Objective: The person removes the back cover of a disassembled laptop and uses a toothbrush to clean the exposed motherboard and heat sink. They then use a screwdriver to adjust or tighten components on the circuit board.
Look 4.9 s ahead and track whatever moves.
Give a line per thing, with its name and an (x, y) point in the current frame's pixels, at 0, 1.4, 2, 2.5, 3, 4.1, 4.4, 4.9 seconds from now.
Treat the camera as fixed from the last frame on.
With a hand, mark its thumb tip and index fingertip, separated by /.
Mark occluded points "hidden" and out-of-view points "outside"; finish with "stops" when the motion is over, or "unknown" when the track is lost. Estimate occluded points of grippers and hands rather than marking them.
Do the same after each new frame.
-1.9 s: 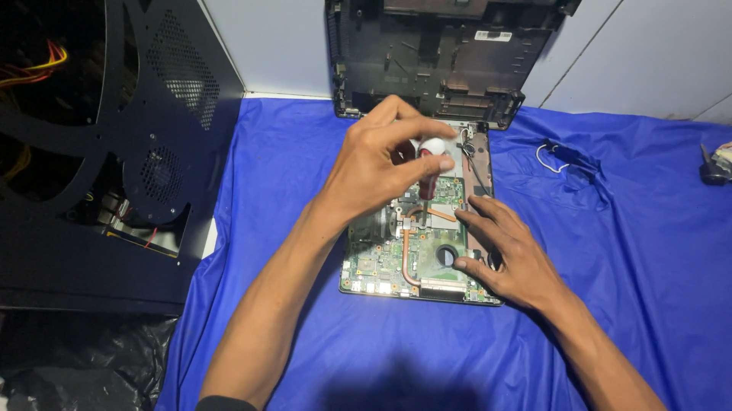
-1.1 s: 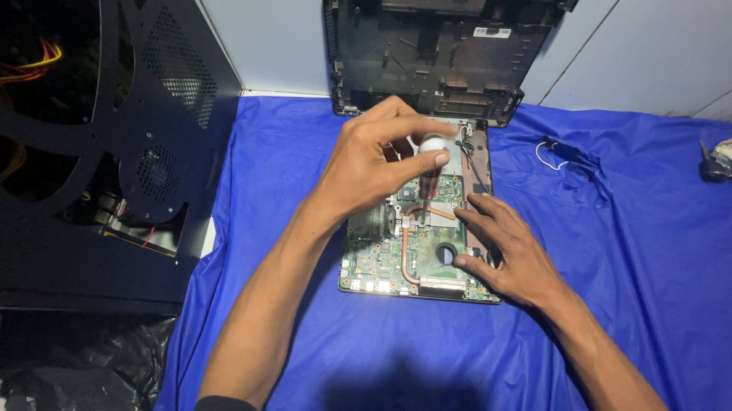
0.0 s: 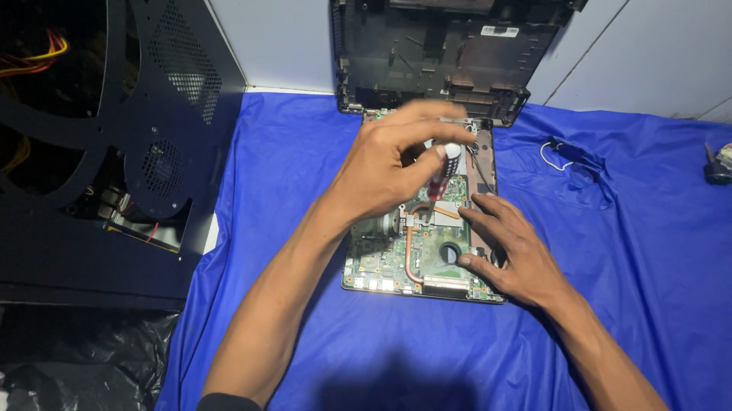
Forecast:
red and white screwdriver: (443, 177) (441, 179) (436, 177) (403, 155) stops
left hand: (442, 150)/(473, 137) (460, 165)/(471, 140) (448, 162)/(460, 123) (415, 141)/(422, 110) (418, 140)/(424, 113) (421, 143)/(429, 115) stops

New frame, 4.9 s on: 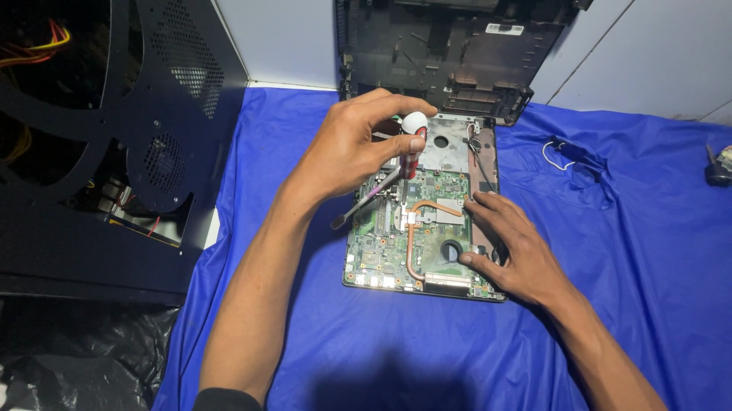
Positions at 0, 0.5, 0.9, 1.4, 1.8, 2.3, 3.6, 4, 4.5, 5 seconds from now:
left hand: (425, 142)/(434, 113) (426, 144)/(435, 96) (383, 134)/(432, 102) (423, 131)/(436, 111) (417, 131)/(433, 112) (399, 130)/(430, 113) (422, 136)/(431, 109) (429, 143)/(421, 123) (428, 146)/(425, 119) (424, 145)/(419, 115)

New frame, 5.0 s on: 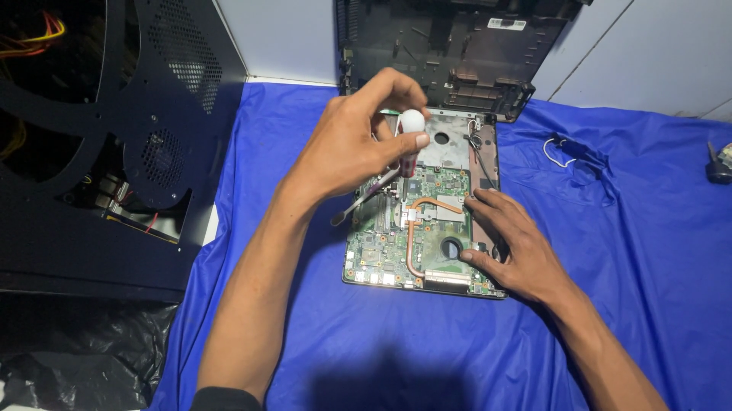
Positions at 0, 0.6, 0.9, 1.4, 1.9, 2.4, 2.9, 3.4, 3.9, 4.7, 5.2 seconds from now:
red and white screwdriver: (408, 155) (415, 158) (414, 159) (413, 158) (412, 157) (410, 157) (413, 157) (409, 154) (415, 159) (401, 155) (401, 175)
left hand: (426, 140)/(420, 110) (411, 137)/(441, 113) (433, 142)/(441, 113) (428, 140)/(436, 110) (428, 140)/(441, 107) (428, 138)/(441, 113) (406, 136)/(438, 118) (405, 133)/(434, 112) (428, 144)/(433, 114) (424, 145)/(420, 116) (417, 167)/(422, 141)

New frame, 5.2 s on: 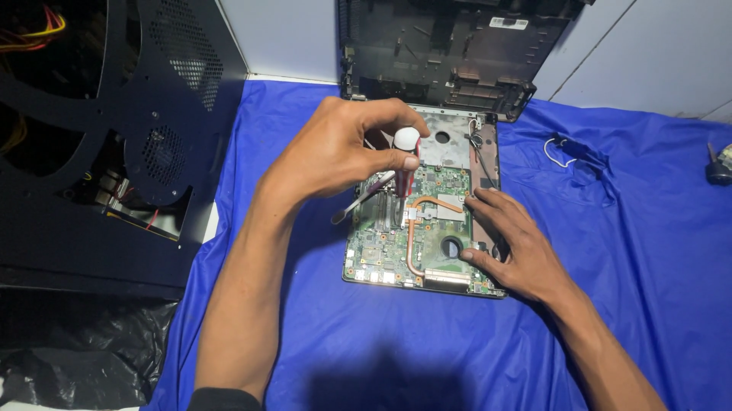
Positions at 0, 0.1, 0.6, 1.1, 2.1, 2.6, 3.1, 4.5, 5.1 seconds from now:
red and white screwdriver: (404, 174) (406, 176) (408, 178) (408, 185) (406, 186) (409, 186) (414, 188) (395, 189) (388, 181)
left hand: (419, 165)/(425, 139) (421, 169)/(427, 141) (426, 172)/(432, 145) (416, 182)/(438, 148) (382, 163)/(432, 166) (433, 176)/(419, 154) (449, 173)/(419, 142) (385, 192)/(391, 136) (361, 154)/(399, 130)
right hand: (463, 254)/(466, 198) (463, 255)/(467, 199) (463, 254)/(467, 198) (462, 253)/(466, 198) (464, 253)/(468, 198) (463, 254)/(467, 199) (446, 229)/(464, 185) (404, 174)/(391, 138) (482, 198)/(492, 166)

